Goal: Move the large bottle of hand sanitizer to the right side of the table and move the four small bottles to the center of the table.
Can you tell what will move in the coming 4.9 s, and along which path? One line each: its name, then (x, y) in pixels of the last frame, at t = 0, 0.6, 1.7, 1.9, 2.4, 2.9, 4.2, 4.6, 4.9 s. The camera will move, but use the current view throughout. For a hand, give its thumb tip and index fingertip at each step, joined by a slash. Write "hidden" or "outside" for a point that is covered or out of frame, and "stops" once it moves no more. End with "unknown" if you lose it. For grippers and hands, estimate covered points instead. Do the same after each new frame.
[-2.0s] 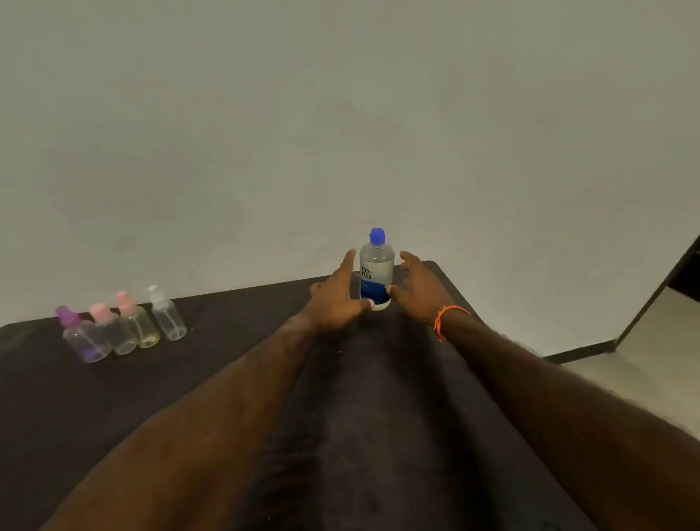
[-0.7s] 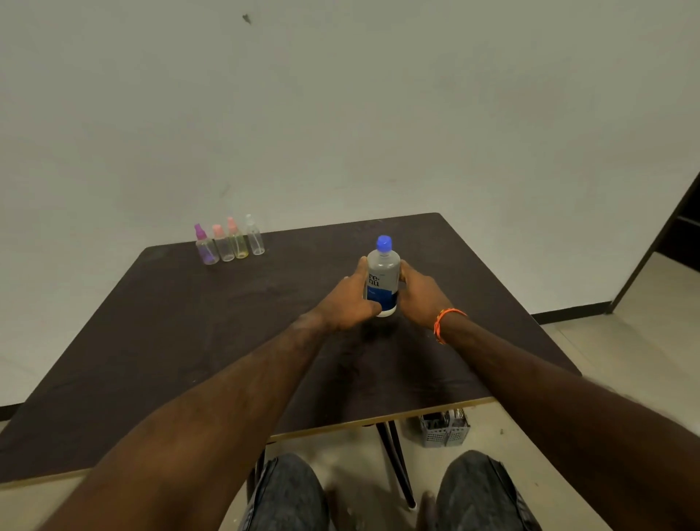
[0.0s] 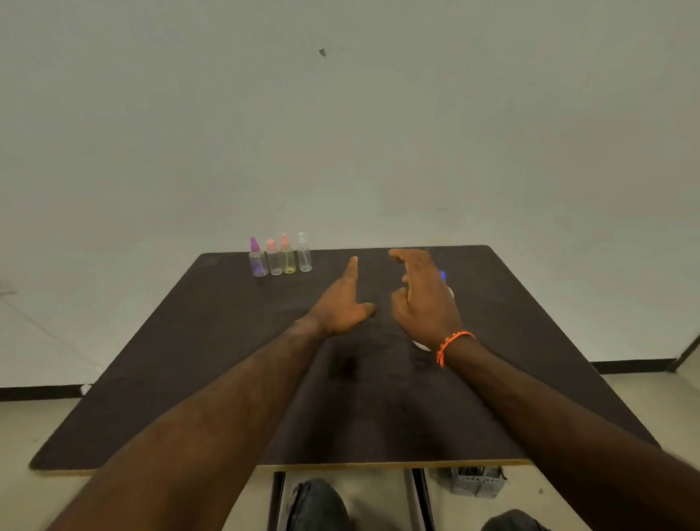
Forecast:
small purple spray bottle: (258, 261) (258, 261) (258, 272) (257, 287) (244, 331) (244, 337) (238, 342) stops
small clear bottle with pink cap: (275, 259) (275, 259) (273, 272) (274, 287) (265, 328) (264, 334) stops
small yellowish bottle: (288, 258) (288, 258) (284, 267) (285, 280) (279, 324) (279, 331) stops
small clear spray bottle: (304, 256) (304, 256) (297, 269) (300, 281) (300, 324) (301, 328) stops
white spray nozzle cap: (302, 238) (302, 238) (295, 255) (296, 266) (299, 305) stops
pink spray nozzle cap: (285, 240) (285, 240) (280, 249) (281, 261) (278, 302) (278, 309) stops
round pink cap: (271, 245) (271, 245) (271, 263) (271, 273) (262, 310) (262, 316) stops
left hand: (371, 310)/(351, 258) (265, 277)/(228, 243) (270, 280)/(269, 269) (271, 297)/(270, 289) (266, 336)/(260, 325) (268, 350)/(257, 321) (238, 335)/(200, 290) (286, 302)/(257, 256) (384, 313)/(364, 261)
right hand: (404, 293)/(395, 254) (304, 268)/(314, 240) (289, 275)/(290, 267) (289, 289)/(291, 280) (286, 333)/(287, 315) (286, 342)/(289, 308) (300, 346)/(313, 297) (347, 327)/(336, 278) (416, 292)/(415, 247)

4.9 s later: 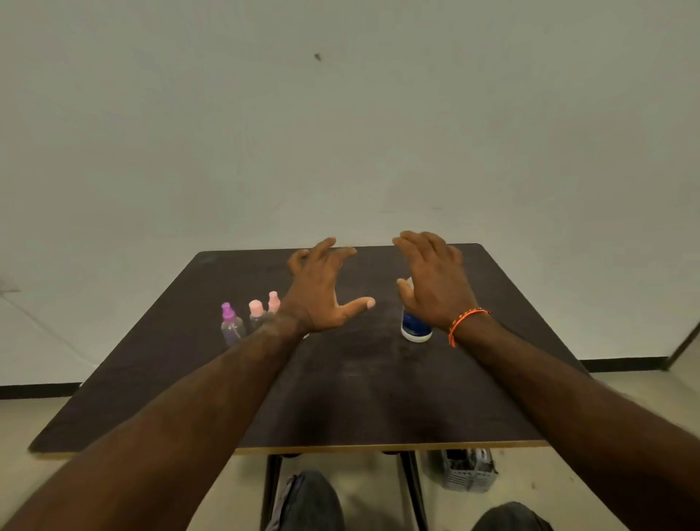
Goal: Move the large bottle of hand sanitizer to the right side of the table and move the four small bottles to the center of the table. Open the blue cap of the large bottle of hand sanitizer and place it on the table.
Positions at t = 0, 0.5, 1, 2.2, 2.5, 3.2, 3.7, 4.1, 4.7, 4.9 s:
blue bottle cap: (426, 271) (424, 271) (413, 274) (410, 271) (407, 274) (413, 272) (414, 267) (416, 269) (486, 327) (487, 330)
left hand: (374, 302)/(356, 253) (437, 312)/(416, 284) (424, 314)/(406, 294) (421, 312)/(405, 293) (420, 311)/(405, 291) (420, 311)/(405, 291) (420, 311)/(406, 289) (420, 311)/(405, 286) stops
right hand: (406, 282)/(405, 239) (434, 312)/(432, 279) (411, 278)/(415, 267) (398, 274)/(411, 271) (411, 281)/(402, 275) (404, 279)/(403, 264) (403, 274)/(405, 257) (427, 274)/(405, 281) (481, 335)/(485, 332) (479, 338)/(487, 328)

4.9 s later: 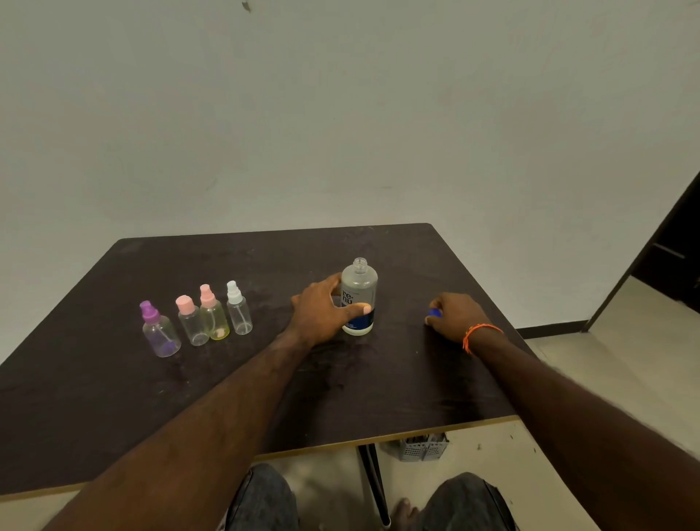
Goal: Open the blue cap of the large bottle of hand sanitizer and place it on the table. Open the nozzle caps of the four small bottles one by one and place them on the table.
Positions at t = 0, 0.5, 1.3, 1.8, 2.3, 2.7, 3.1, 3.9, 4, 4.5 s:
large clear bottle with blue label: (359, 299) (377, 287) (387, 277) stops
small clear spray bottle: (240, 314) (240, 314) (240, 314) (240, 314) (255, 320) (298, 337) stops
white spray nozzle cap: (233, 291) (233, 291) (233, 291) (233, 291) (252, 294) (295, 311) (304, 312) (299, 314) (299, 309) (300, 305)
left hand: (370, 298)/(351, 270) (392, 291)/(375, 265) (350, 265)/(334, 231) (242, 302)/(227, 281) (259, 299)/(253, 292) (299, 325)/(298, 313) (300, 343)/(306, 315) (311, 335)/(306, 328) (311, 335)/(304, 331) (310, 334)/(299, 335)
right hand: (428, 321)/(435, 310) (388, 299)/(390, 268) (390, 291)/(389, 279) (260, 320)/(262, 289) (254, 321)/(266, 284) (293, 336)/(308, 293) (319, 325)/(318, 296) (296, 322)/(293, 308) (291, 318)/(296, 299) (296, 311)/(302, 304)

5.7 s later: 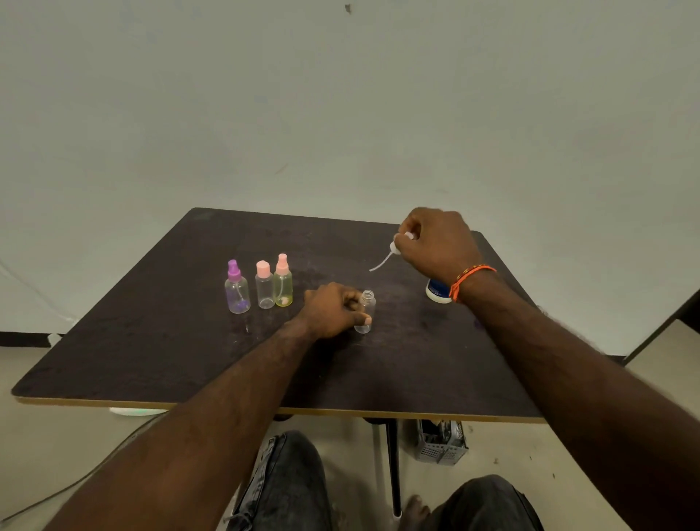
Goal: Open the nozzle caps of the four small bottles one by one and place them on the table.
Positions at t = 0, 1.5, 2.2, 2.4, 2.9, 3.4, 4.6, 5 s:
small yellowish bottle: (283, 287) (283, 287) (283, 287) (283, 287) (283, 287) (283, 287) (357, 298) (386, 318)
small clear spray bottle: (365, 312) (367, 313) (367, 314) (368, 312) (362, 277) (368, 275) stops
white spray nozzle cap: (400, 243) (472, 323) stops
pink spray nozzle cap: (282, 263) (282, 263) (282, 263) (282, 263) (282, 263) (282, 263) (361, 274) (388, 294)
left hand: (370, 316)/(363, 312) (369, 322)/(363, 314) (374, 322)/(365, 315) (374, 318)/(366, 315) (363, 280)/(358, 274) (358, 277)/(354, 244) (371, 280)/(353, 286) (386, 314)/(379, 307)
right hand: (407, 238)/(408, 241) (455, 320)/(476, 323) (448, 311)/(464, 314) (402, 317)/(406, 304) (369, 279)/(369, 267) (387, 277)/(389, 261) (385, 287)/(382, 273) (401, 300)/(396, 284)

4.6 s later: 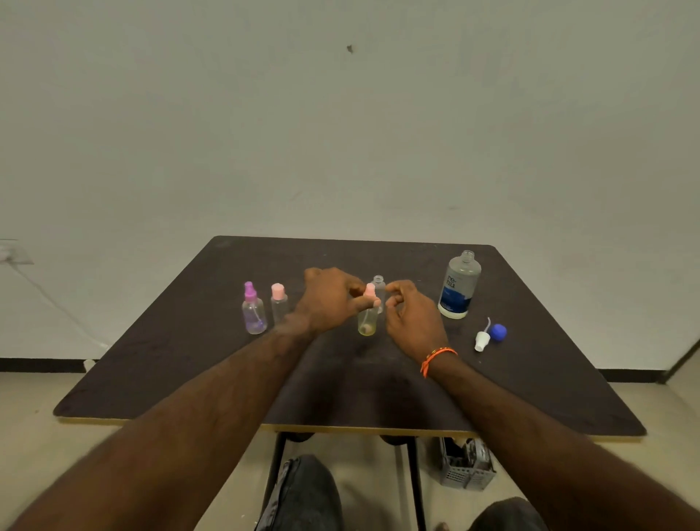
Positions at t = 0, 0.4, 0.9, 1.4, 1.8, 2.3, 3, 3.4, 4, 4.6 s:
small yellowish bottle: (367, 316) (397, 335) (393, 340) (397, 340) (396, 339) (397, 339) (397, 338) (397, 337) (397, 338) (361, 313)
pink spray nozzle cap: (371, 292) (399, 311) (392, 311) (400, 316) (399, 315) (401, 314) (441, 294) (461, 325) (456, 334) (465, 332)
left hand: (381, 298)/(364, 304) (398, 331)/(390, 325) (403, 341)/(389, 333) (408, 341)/(392, 334) (406, 340)/(391, 334) (408, 340)/(391, 334) (410, 341)/(389, 334) (409, 339)/(392, 332) (409, 339)/(394, 325) (366, 315)/(354, 303)
right hand: (394, 305)/(391, 291) (411, 317)/(405, 301) (386, 314)/(397, 314) (397, 318)/(394, 304) (397, 323)/(390, 305) (398, 328)/(391, 302) (443, 297)/(440, 288) (462, 329)/(461, 313) (458, 339)/(459, 320) (378, 315)/(368, 310)

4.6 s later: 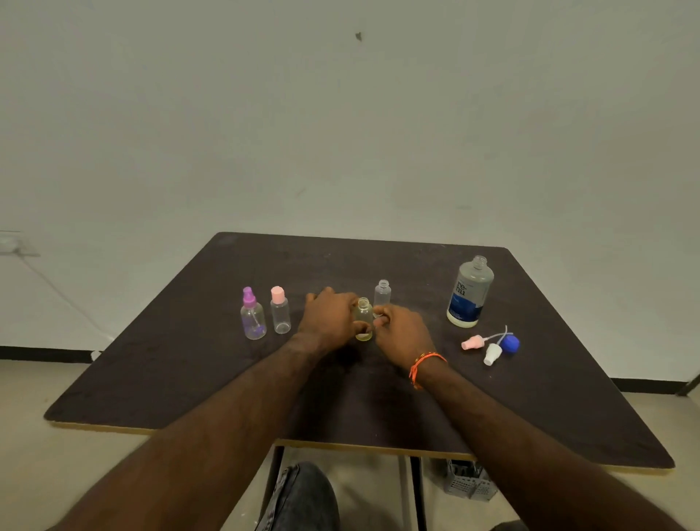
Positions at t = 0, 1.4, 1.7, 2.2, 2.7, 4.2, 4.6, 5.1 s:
small clear bottle with pink cap: (280, 313) (281, 312) (334, 321) (415, 353) stops
small yellowish bottle: (363, 320) (358, 300) stops
round pink cap: (278, 294) (281, 293) (334, 299) (415, 331) (421, 328) stops
left hand: (368, 321)/(356, 308) (289, 298)/(284, 293) (341, 302)/(334, 295) (415, 354)/(414, 339) (417, 352)/(414, 346) stops
right hand: (381, 322)/(371, 316) (295, 322)/(304, 297) (339, 324)/(343, 310) (414, 353)/(421, 341) (415, 325)/(422, 325) (428, 332)/(413, 317) (419, 333)/(413, 316) (417, 328)/(422, 318)

